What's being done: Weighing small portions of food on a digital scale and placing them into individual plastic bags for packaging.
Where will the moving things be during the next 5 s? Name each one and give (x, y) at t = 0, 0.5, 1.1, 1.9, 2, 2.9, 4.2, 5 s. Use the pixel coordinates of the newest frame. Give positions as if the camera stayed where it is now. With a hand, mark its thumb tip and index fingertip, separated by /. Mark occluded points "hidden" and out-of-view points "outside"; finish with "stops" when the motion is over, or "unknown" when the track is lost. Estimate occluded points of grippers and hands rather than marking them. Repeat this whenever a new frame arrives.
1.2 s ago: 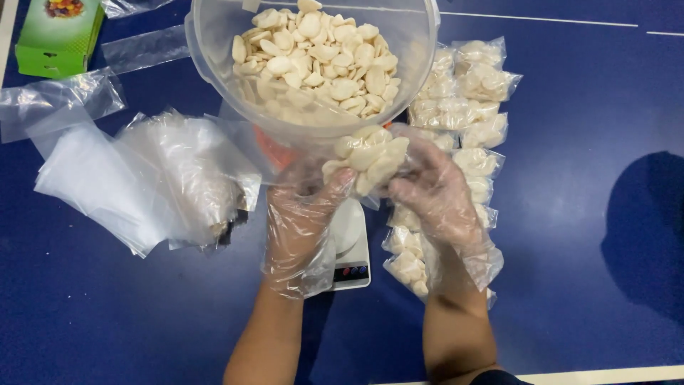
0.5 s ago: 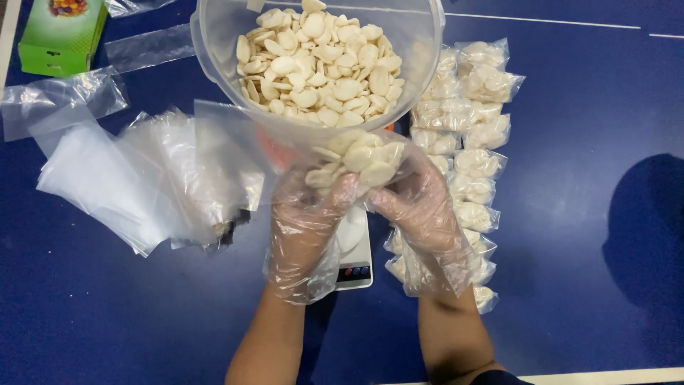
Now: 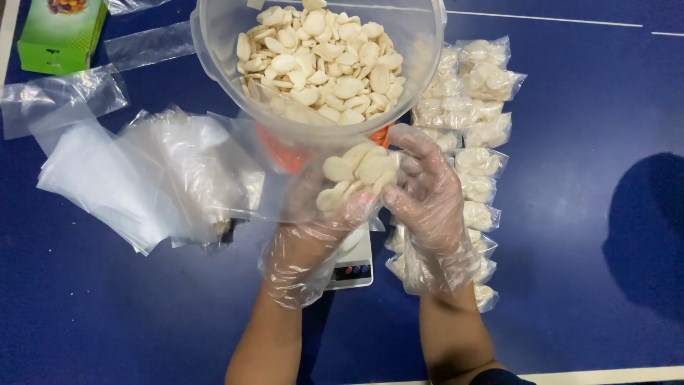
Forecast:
clear plastic bag of pale food slices: (353, 176) (360, 168) (377, 167) (391, 178) (388, 167) (383, 176) (371, 194) (371, 188)
left hand: (381, 196)/(374, 156) (357, 238)/(354, 155) (375, 193)/(353, 164) (381, 200)/(361, 172) (377, 200)/(353, 165) (372, 193)/(361, 156) (362, 177)/(357, 168) (374, 188)/(367, 174)
right hand: (378, 195)/(397, 138) (345, 210)/(370, 160) (380, 194)/(386, 169) (393, 180)/(399, 153) (396, 183)/(401, 145) (404, 176)/(405, 143) (392, 189)/(406, 170) (387, 185)/(395, 178)

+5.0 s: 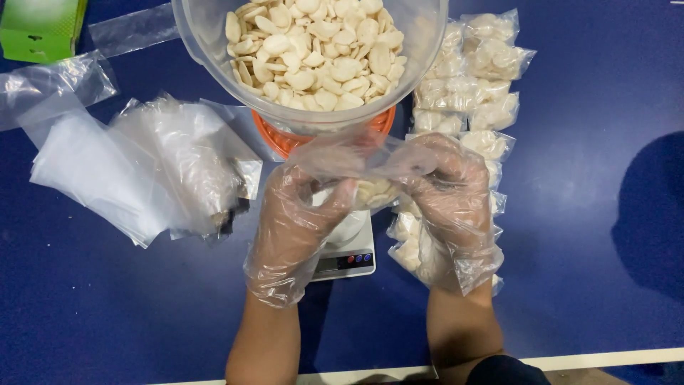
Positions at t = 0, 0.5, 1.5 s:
left hand: (372, 180)/(364, 165) (361, 189)/(356, 179) (361, 169)/(360, 163)
right hand: (386, 175)/(395, 167) (400, 163)/(404, 163) (375, 179)/(377, 170)

